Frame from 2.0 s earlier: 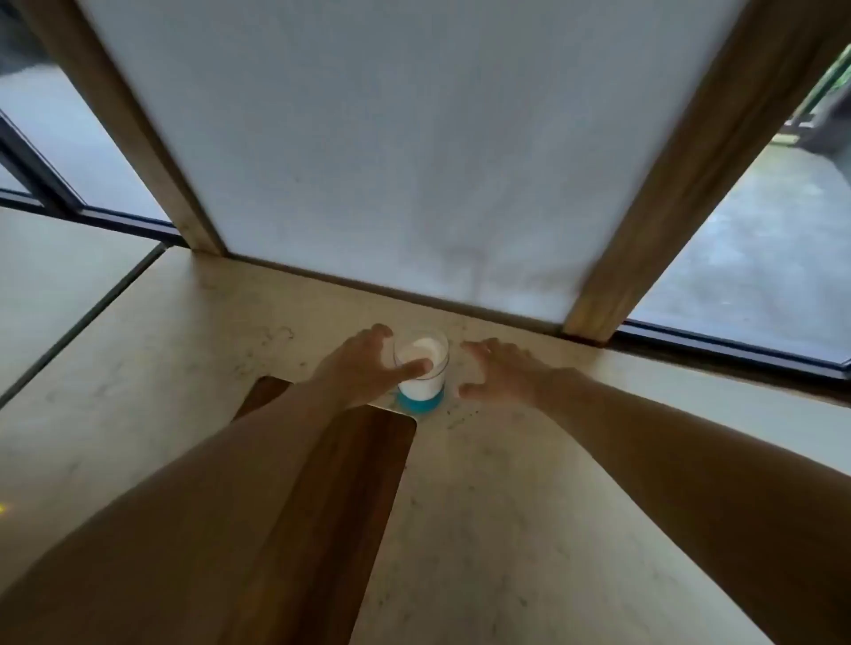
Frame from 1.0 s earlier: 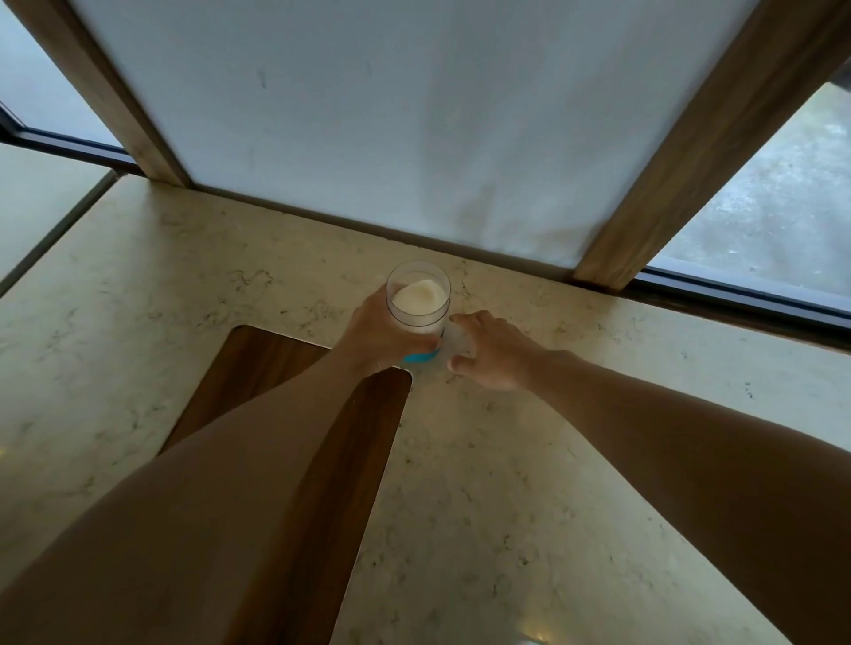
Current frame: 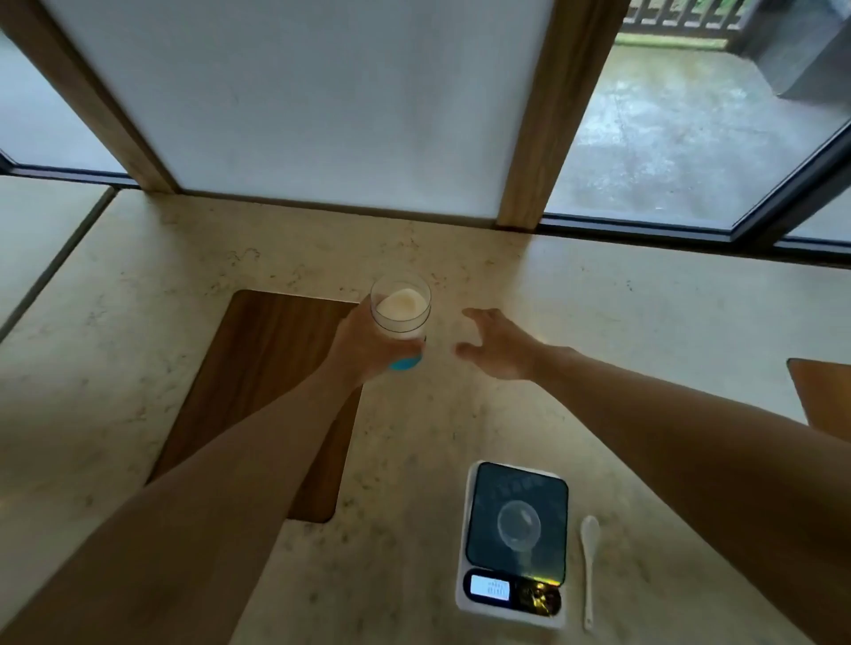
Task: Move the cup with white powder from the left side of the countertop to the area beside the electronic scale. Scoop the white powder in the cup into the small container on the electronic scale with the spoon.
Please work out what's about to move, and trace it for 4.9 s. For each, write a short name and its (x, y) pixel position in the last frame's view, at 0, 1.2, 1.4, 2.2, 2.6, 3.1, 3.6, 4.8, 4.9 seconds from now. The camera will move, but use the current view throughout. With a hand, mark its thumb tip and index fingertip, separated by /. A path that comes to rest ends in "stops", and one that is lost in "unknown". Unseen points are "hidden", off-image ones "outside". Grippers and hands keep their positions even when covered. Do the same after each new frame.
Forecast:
clear cup with blue base holding white powder: (400, 321) (437, 512) (441, 519) (446, 514) (445, 513) (447, 523) (443, 521) (445, 504) (443, 505)
small white spoon: (589, 565) (589, 565) (589, 565) (579, 501) (496, 520) (481, 528) (470, 526) (511, 497) (525, 497)
left hand: (427, 346)/(412, 314) (465, 548)/(445, 477) (468, 557)/(448, 484) (470, 554)/(443, 472) (463, 555)/(441, 476) (456, 564)/(441, 482) (453, 564)/(437, 481) (470, 541)/(446, 465) (462, 544)/(436, 469)
right hand: (452, 347)/(468, 308) (594, 586)/(613, 616) (586, 604)/(605, 627) (595, 549)/(594, 557) (539, 552)/(546, 556) (508, 543)/(519, 557) (506, 530)/(505, 550) (570, 516)/(560, 537) (586, 519)/(578, 544)

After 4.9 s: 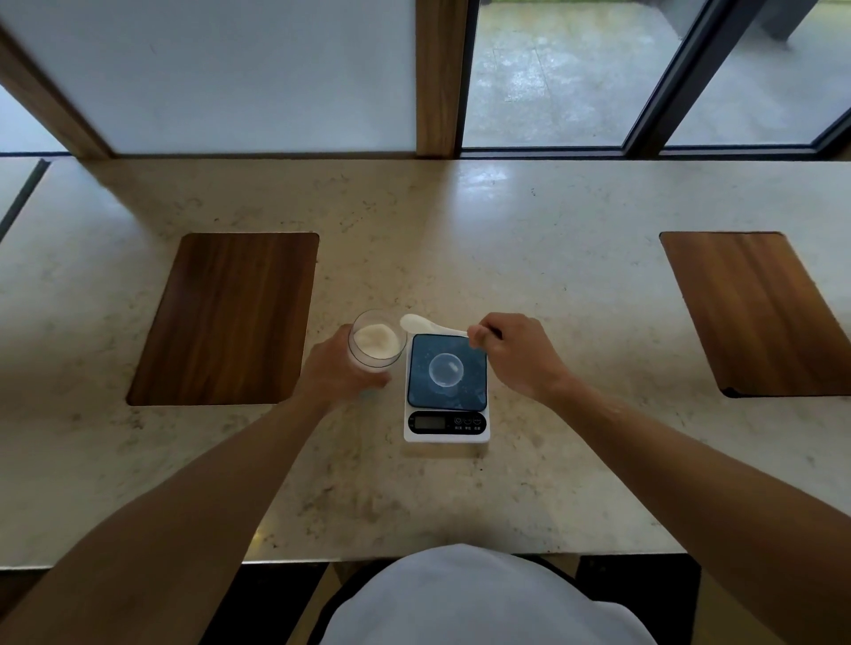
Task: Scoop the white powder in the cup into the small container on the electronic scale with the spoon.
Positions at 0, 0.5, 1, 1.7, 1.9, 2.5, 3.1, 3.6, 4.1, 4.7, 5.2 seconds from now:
clear cup with blue base holding white powder: (376, 348) (367, 363) (369, 368) (376, 372) (376, 372) (375, 373) (377, 372) (383, 372) (382, 378) (385, 381) (384, 373)
small white spoon: (437, 328) (469, 368) (471, 374) (466, 372) (467, 373) (469, 367) (430, 341) (406, 369) (404, 380) (405, 384) (411, 370)
left hand: (395, 375)/(371, 328) (383, 392)/(360, 347) (385, 397)/(361, 352) (393, 400)/(368, 354) (393, 401)/(367, 356) (394, 400)/(368, 355) (396, 401)/(373, 353) (396, 405)/(375, 355) (393, 411)/(373, 357) (395, 414)/(377, 360) (399, 403)/(376, 355)
right hand: (476, 323)/(474, 345) (495, 362)/(494, 384) (491, 366)/(491, 388) (484, 365)/(488, 381) (483, 366)/(488, 380) (484, 369)/(492, 378) (457, 350)/(462, 354) (417, 369)/(430, 375) (418, 371)/(431, 387) (425, 371)/(434, 394) (437, 359)/(443, 384)

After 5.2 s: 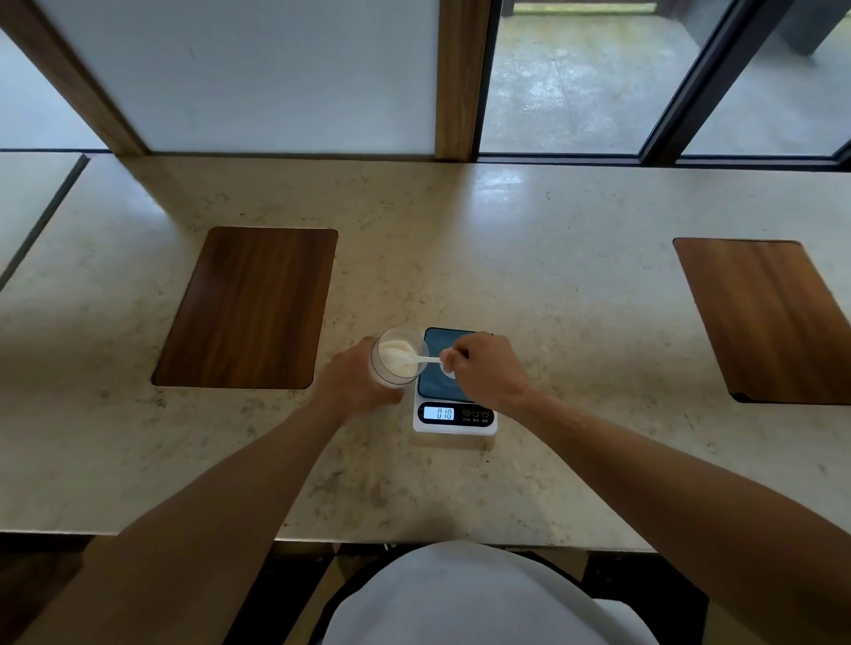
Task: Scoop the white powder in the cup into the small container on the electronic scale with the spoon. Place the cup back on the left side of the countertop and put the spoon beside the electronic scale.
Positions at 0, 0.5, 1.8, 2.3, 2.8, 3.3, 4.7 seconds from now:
clear cup with blue base holding white powder: (396, 362) (395, 357) (384, 359) (385, 357) (386, 353) (387, 343) (339, 216)
small white spoon: (423, 359) (443, 338) (480, 361) (478, 359) (481, 358) (469, 325) (385, 223)
left hand: (410, 391)/(389, 344) (412, 382)/(389, 337) (397, 385)/(373, 342) (399, 385)/(376, 342) (403, 381)/(378, 336) (407, 367)/(381, 324) (361, 230)/(331, 211)
right hand: (448, 349)/(453, 374) (475, 331)/(476, 352) (496, 354)/(500, 373) (494, 352)/(502, 370) (497, 368)/(505, 373) (492, 329)/(488, 345) (391, 234)/(388, 240)

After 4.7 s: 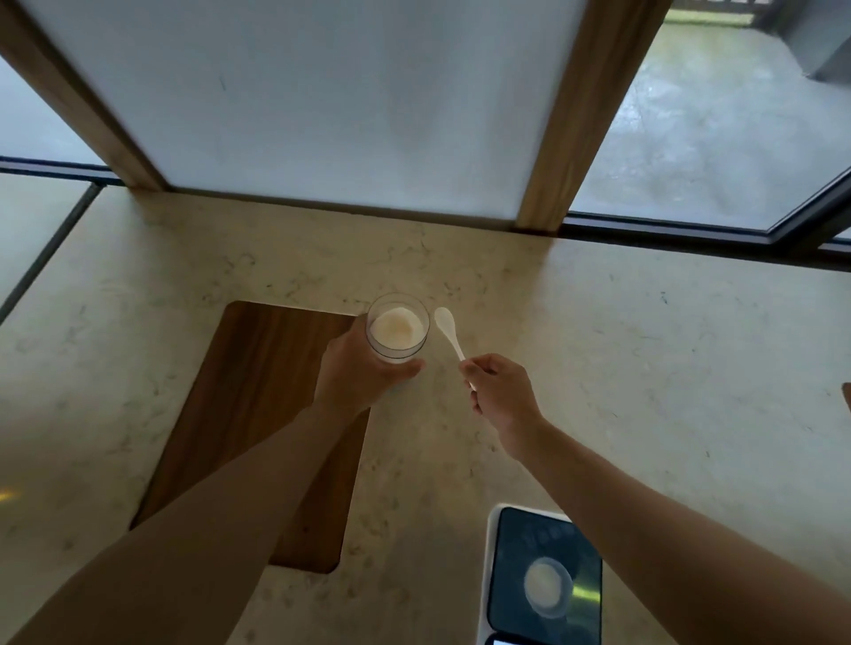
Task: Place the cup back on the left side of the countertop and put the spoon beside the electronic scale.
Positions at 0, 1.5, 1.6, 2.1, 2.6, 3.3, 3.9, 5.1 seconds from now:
clear cup with blue base holding white powder: (396, 334) (366, 263) stops
small white spoon: (457, 347) (425, 310) (424, 310) (458, 337) (561, 479) (637, 608) (613, 619) (612, 624)
left hand: (425, 362)/(384, 318) (398, 285)/(350, 247) (398, 292)/(349, 254) (419, 364)/(359, 300) (483, 490)/(419, 378) outside/(494, 507) outside/(509, 562) outside/(502, 564)
right hand: (464, 364)/(459, 373) (426, 332)/(424, 334) (426, 332)/(425, 334) (454, 364)/(457, 367) (556, 472)/(556, 475) (640, 631)/(635, 634) outside outside

